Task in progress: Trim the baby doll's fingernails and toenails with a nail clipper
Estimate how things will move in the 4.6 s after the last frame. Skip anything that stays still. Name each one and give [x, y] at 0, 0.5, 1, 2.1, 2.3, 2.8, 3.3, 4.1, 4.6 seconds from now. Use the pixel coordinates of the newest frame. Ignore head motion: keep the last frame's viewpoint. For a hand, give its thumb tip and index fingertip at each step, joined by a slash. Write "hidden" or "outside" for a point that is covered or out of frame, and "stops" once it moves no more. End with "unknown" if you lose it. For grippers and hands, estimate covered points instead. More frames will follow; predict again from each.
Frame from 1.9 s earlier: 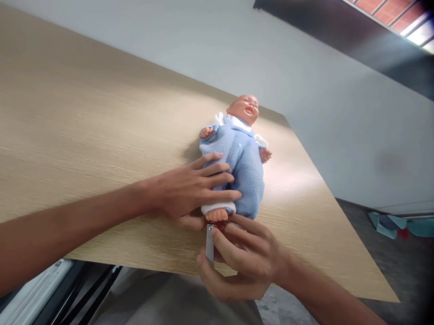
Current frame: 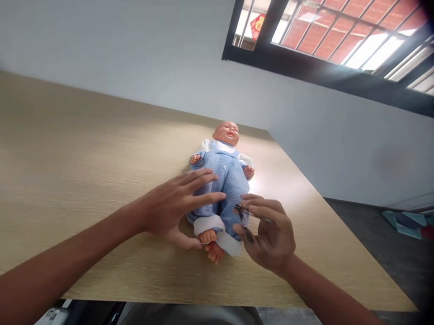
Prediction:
metal nail clipper: [245, 219] [249, 200] [260, 214] [206, 175] [209, 171] [210, 172] [208, 172] [207, 169] [211, 164]
baby doll in blue overalls: [221, 179] [221, 178] [224, 195] [224, 198] stops
left hand: [201, 244]/[225, 200] [203, 255]/[212, 213] [219, 289]/[218, 250] [200, 183]/[206, 174] [202, 172]/[207, 167] [202, 169]/[207, 165] [202, 170]/[207, 165] [202, 170]/[206, 167] [204, 169]/[207, 160]
right hand: [236, 222]/[247, 209] [237, 209]/[244, 192] [242, 215]/[259, 201] [205, 181]/[208, 171] [207, 178]/[213, 168] [209, 177]/[210, 169] [212, 173]/[212, 175] [212, 170]/[209, 173] [207, 173]/[211, 164]

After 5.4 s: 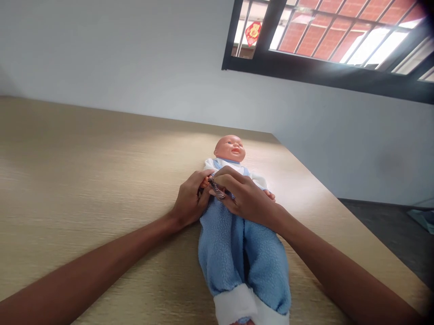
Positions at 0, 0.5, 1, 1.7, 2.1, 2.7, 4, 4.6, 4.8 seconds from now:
metal nail clipper: [216, 187] [212, 190] [220, 183] [216, 190] [213, 190] [227, 168] [220, 186] [216, 190] [216, 190]
right hand: [219, 190]/[218, 193] [223, 190]/[212, 200] [215, 191]/[218, 183] [221, 191]/[216, 195] [222, 191]/[209, 198] [219, 173]/[226, 169] [220, 194]/[217, 180] [220, 194]/[218, 192] [221, 192]/[220, 196]

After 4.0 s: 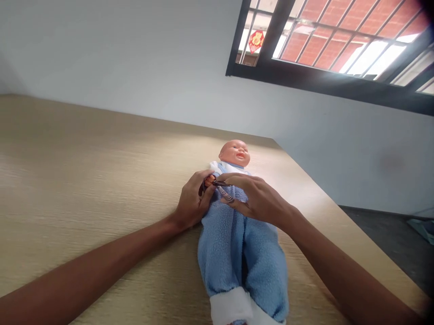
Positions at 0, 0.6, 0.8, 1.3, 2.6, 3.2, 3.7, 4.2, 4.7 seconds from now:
metal nail clipper: [224, 189] [220, 193] [219, 193] [217, 191] [220, 194] [215, 191] [240, 190] [289, 186] [302, 197]
left hand: [214, 184]/[216, 174] [212, 184]/[216, 173] [212, 184]/[215, 172] [212, 184]/[215, 172] [211, 182]/[215, 170] [211, 183]/[215, 170] [206, 195]/[215, 185] [203, 205]/[211, 203] [268, 212]/[272, 214]
right hand: [223, 197]/[221, 183] [223, 197]/[221, 195] [224, 195]/[223, 199] [226, 195]/[220, 199] [224, 194]/[224, 195] [226, 194]/[220, 201] [240, 189]/[243, 182] [285, 196]/[290, 190] [307, 193]/[302, 195]

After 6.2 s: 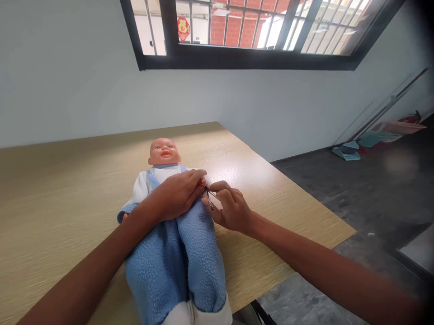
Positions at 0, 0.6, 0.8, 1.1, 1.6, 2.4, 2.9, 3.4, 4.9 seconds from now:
metal nail clipper: [211, 196] [216, 185] [215, 184] [214, 189] [199, 194] [195, 186] [218, 180] [206, 189] [214, 182]
left hand: [205, 185]/[209, 177] [206, 184]/[208, 180] [207, 184]/[208, 180] [204, 182]/[209, 179] [195, 190]/[207, 181] [195, 190]/[201, 189] [204, 181]/[208, 182] [205, 181]/[207, 182] [202, 183]/[205, 187]
right hand: [205, 201]/[215, 204] [205, 185]/[216, 187] [206, 180]/[218, 186] [201, 193]/[213, 192] [196, 194]/[205, 203] [195, 184]/[196, 188] [207, 184]/[217, 180] [200, 191]/[207, 196] [202, 185]/[212, 183]

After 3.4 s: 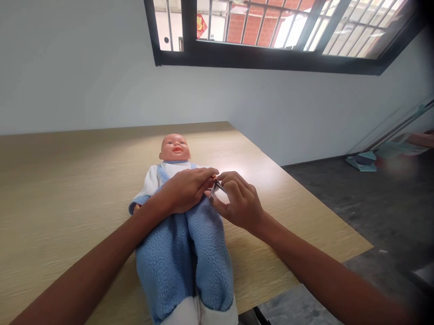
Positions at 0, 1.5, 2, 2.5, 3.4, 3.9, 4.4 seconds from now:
metal nail clipper: [218, 188] [227, 182] [218, 186] [216, 184] [227, 172] [215, 182] [217, 181]
left hand: [216, 181]/[218, 182] [213, 182]/[215, 186] [211, 186]/[216, 184] [210, 185]/[213, 188] [215, 185]/[215, 182] [209, 187]/[212, 186] [212, 186]/[211, 191]
right hand: [212, 190]/[219, 196] [214, 184]/[225, 183] [208, 189]/[219, 194] [212, 185]/[218, 191] [218, 175]/[230, 176] [212, 192]/[215, 187] [211, 188]/[219, 184]

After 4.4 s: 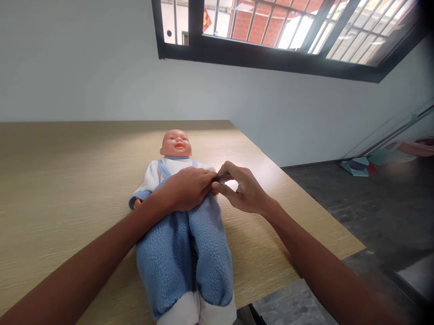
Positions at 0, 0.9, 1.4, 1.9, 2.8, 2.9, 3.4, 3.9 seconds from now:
metal nail clipper: [219, 179] [233, 173] [232, 230] [230, 320] outside outside outside outside
baby doll in blue overalls: [180, 209] [179, 210] [178, 210] [177, 201] [170, 195] stops
left hand: [214, 183]/[212, 188] [217, 185]/[213, 192] outside/[233, 299] [201, 321]/[205, 297] [186, 305]/[194, 276] stops
right hand: [213, 185]/[221, 182] [227, 176]/[238, 176] unknown

